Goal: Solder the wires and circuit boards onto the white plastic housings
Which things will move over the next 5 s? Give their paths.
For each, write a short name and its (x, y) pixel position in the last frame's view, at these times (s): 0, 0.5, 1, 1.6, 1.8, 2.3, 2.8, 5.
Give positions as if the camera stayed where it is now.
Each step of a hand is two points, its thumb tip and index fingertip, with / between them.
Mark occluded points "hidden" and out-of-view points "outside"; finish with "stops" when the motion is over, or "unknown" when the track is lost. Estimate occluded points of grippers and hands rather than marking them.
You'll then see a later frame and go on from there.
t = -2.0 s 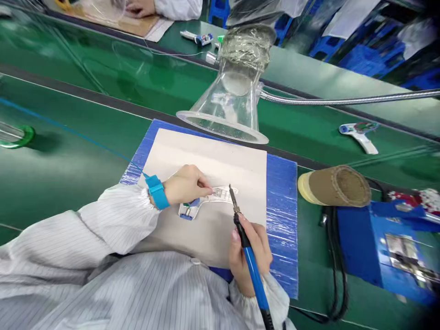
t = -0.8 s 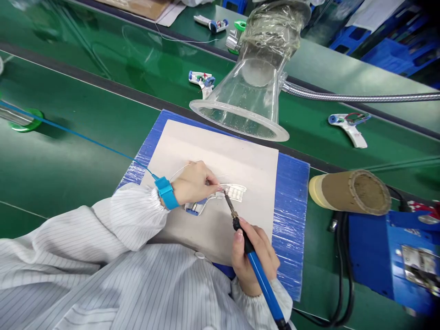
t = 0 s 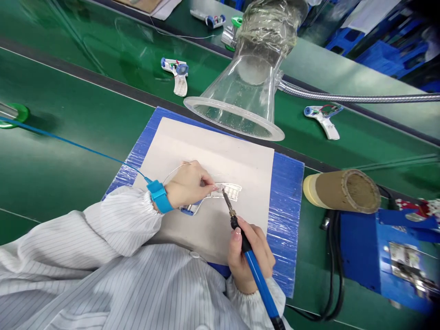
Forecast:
white plastic housing with circuit board: (211, 193) (214, 191) (214, 189) (215, 188) (216, 188) (216, 188) (216, 190) outside

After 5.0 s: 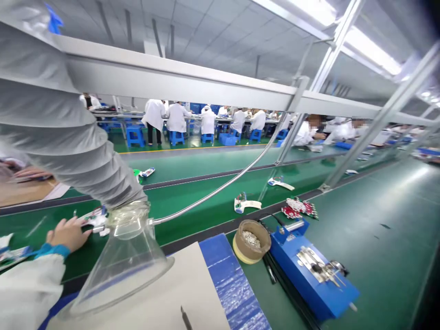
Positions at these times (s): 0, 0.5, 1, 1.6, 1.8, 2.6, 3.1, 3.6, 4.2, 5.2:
white plastic housing with circuit board: hidden (50, 298) outside outside outside outside outside outside outside outside
thin solder wire: hidden hidden hidden hidden hidden outside outside outside (133, 323) (143, 323)

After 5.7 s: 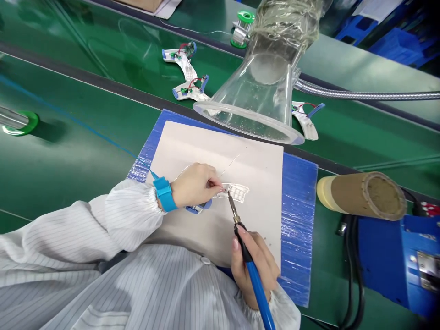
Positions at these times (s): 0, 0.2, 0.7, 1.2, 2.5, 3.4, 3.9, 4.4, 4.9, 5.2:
blue soldering iron: (250, 264) (250, 263) (249, 263) (259, 260) (263, 252) (266, 244) (267, 244) (268, 243) (269, 242) (271, 250)
white plastic housing with circuit board: (219, 193) (219, 193) (219, 193) (220, 192) (221, 191) (217, 189) (122, 29) (77, 8) stops
white plastic housing with circuit board: (305, 119) (305, 119) (305, 119) (305, 119) (305, 119) (305, 119) (305, 119) (181, 31) (197, 166) (217, 189)
thin solder wire: (227, 168) (226, 169) (222, 175) (225, 170) (222, 169) (139, 77) (81, 12) (151, 32) (174, 98) (197, 163)
left hand: (221, 187)/(222, 192) (221, 189)/(220, 193) (220, 189)/(220, 193) (221, 189)/(221, 193) (224, 185)/(223, 190) (207, 212)/(216, 199) (141, 63)/(128, 53) (167, 72)/(162, 69) (184, 171)/(174, 156) (191, 196)/(198, 170)
right hand: (235, 241)/(240, 230) (234, 240)/(237, 228) (235, 239)/(238, 228) (244, 237)/(249, 225) (245, 232)/(253, 219) (255, 230)/(255, 219) unknown

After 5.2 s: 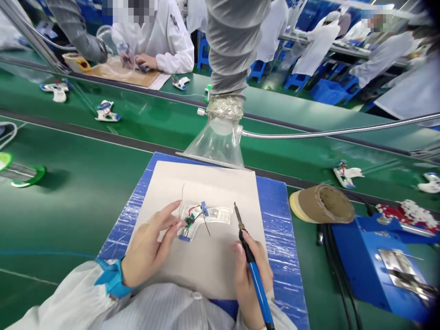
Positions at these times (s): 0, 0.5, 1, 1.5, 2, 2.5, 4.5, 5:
blue soldering iron: (252, 266) (231, 264) (250, 271) (245, 272) (243, 270) (240, 267) (221, 240) (225, 245)
thin solder wire: (182, 194) (206, 192) (156, 199) (157, 199) (158, 200) (158, 202) hidden hidden
left hand: (179, 223)/(183, 200) (201, 196)/(200, 187) (195, 208)/(194, 215) (196, 209)/(191, 220) stops
right hand: (240, 247)/(242, 233) (225, 240)/(221, 222) (236, 248)/(244, 232) (232, 252)/(231, 239) (230, 252)/(228, 238) (229, 253)/(228, 238) (216, 242)/(219, 217) (219, 240)/(219, 218)

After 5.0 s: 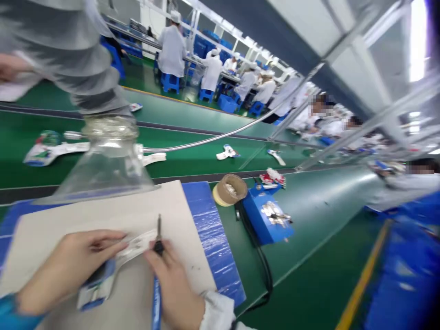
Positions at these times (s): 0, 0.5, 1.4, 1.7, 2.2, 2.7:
blue soldering iron: (157, 280) (169, 285) (168, 295) (170, 295) (173, 292) (165, 295)
white plastic housing with circuit board: (120, 257) (37, 280) (49, 283) (49, 283) (52, 281) (53, 279)
thin solder wire: hidden (63, 254) (58, 261) (57, 262) (60, 259) (60, 259)
left hand: (126, 239)/(126, 240) (129, 245)/(131, 254) (128, 251)/(131, 259) (128, 250)/(129, 259) (130, 251)/(130, 258) (131, 247)/(132, 252)
right hand: (150, 278)/(145, 252) (161, 269)/(153, 253) (159, 285)/(152, 272) (159, 286)/(154, 271) (163, 281)/(157, 268) (156, 285)/(149, 270)

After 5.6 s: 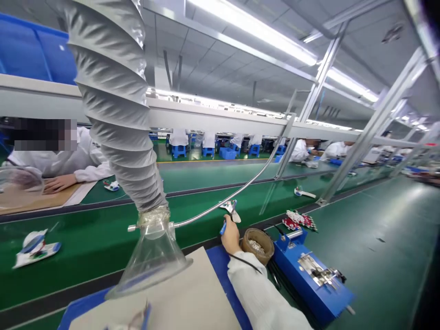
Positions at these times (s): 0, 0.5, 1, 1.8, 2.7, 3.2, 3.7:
blue soldering iron: (224, 226) (225, 214) (230, 278) outside outside outside outside
white plastic housing with circuit board: (230, 210) (218, 205) (214, 257) outside stops
beige cardboard sheet: (165, 301) (165, 301) (165, 301) outside outside outside outside
right hand: (220, 220)/(223, 217) (217, 211)/(223, 209) (232, 268)/(227, 262) outside outside outside outside

